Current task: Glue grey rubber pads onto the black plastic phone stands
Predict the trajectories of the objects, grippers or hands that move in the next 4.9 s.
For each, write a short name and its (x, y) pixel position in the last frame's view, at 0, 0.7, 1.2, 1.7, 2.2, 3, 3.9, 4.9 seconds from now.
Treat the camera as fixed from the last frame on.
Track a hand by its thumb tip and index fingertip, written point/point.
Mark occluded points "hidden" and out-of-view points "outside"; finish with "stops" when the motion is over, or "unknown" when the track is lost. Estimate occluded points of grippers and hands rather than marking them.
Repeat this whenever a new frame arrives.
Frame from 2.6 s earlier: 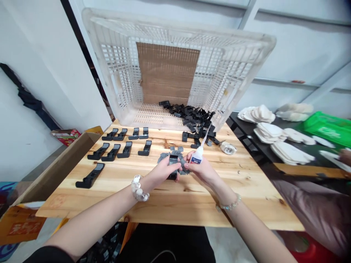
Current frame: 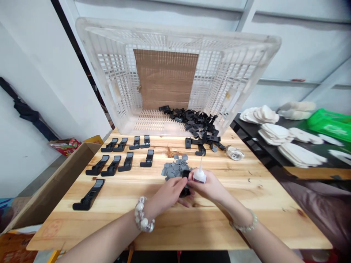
white glue bottle with blue label: (200, 175) (205, 152) (225, 156) (222, 158) (223, 159) (222, 159) (222, 161) (202, 169)
black plastic phone stand: (185, 184) (182, 185) (181, 190) (185, 196) (185, 197) (185, 198) (184, 200) (180, 183)
grey rubber pad: hidden (185, 184) (183, 191) (186, 197) (186, 197) (187, 198) (185, 198) (181, 184)
left hand: (190, 177)/(192, 186) (189, 178)/(190, 186) (187, 185)/(190, 193) (189, 192)/(192, 201) (188, 193)/(192, 202) (190, 194)/(192, 204) (188, 194)/(192, 203) (183, 180)/(185, 185)
right hand: (185, 182)/(190, 181) (206, 154)/(204, 156) (225, 148)/(228, 154) (219, 153)/(222, 155) (219, 153)/(222, 157) (217, 154)/(221, 157) (216, 157)/(222, 160) (189, 179)/(193, 177)

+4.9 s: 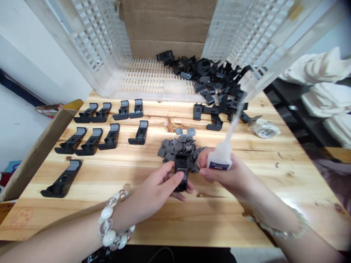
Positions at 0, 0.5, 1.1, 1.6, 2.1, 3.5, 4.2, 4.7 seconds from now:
white glue bottle with blue label: (220, 157) (209, 167) (208, 167) (208, 168) (208, 168) (209, 162) (210, 159) (220, 148)
black plastic phone stand: (182, 173) (185, 179) (186, 184) (186, 185) (186, 185) (187, 185) (182, 190) (179, 191)
left hand: (187, 171)/(189, 175) (190, 176)/(194, 176) (191, 180)/(193, 183) (190, 181)/(193, 185) (191, 181)/(192, 186) (190, 183)/(193, 189) (189, 179)/(190, 178) (184, 173)/(187, 175)
right hand: (197, 172)/(203, 167) (191, 172)/(196, 173) (191, 169)/(195, 168) (192, 170)/(196, 170) (190, 169)/(195, 169) (189, 170)/(196, 166) (190, 168)/(196, 165) (201, 154)/(205, 156)

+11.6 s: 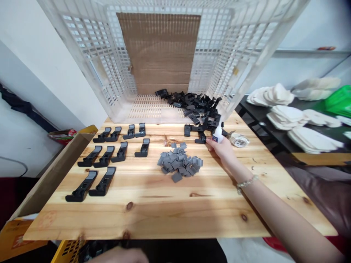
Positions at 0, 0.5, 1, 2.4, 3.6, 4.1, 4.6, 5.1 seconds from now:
white glue bottle with blue label: hidden (215, 139) (198, 154) (198, 160) (200, 157) (195, 164) (192, 169) (207, 149)
black plastic phone stand: hidden (195, 142) (163, 160) (168, 171) (171, 171) (177, 172) (177, 171) (176, 169)

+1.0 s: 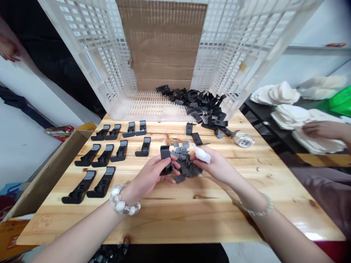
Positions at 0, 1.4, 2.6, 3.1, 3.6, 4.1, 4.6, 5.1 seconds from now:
white glue bottle with blue label: (202, 155) (203, 161) (206, 158) (200, 165) (197, 170) (213, 149) (226, 137) (229, 135)
black plastic phone stand: (166, 161) (171, 172) (174, 172) (180, 173) (180, 172) (179, 170) stops
left hand: (174, 158)/(178, 159) (179, 173)/(179, 170) (175, 167)/(182, 167) (179, 178)/(184, 167) (185, 174)/(187, 163) (183, 170)/(186, 168) (182, 167)/(184, 168) (182, 168)/(183, 169)
right hand: (192, 162)/(193, 160) (186, 175)/(191, 168) (188, 164)/(194, 164) (183, 173)/(191, 168) (181, 174)/(189, 172) (205, 147)/(205, 150) (220, 142)/(223, 139) (229, 134)/(231, 136)

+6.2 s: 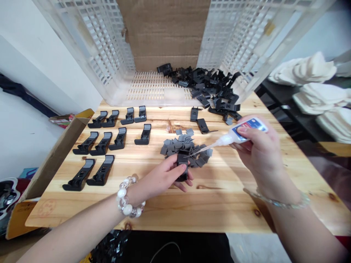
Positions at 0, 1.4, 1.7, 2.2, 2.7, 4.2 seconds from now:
white glue bottle with blue label: (246, 131) (250, 132) (247, 133) (249, 134) (254, 132) (199, 159)
left hand: (189, 164)/(189, 166) (190, 163)/(189, 166) (190, 164)/(189, 167) (188, 163)/(189, 167) (188, 163)/(188, 165) (189, 163)/(190, 159)
right hand: (236, 130)/(244, 127) (238, 129)/(248, 126) (235, 132)/(246, 127) (235, 131)/(246, 126) (241, 127)/(252, 127) (187, 163)/(191, 163)

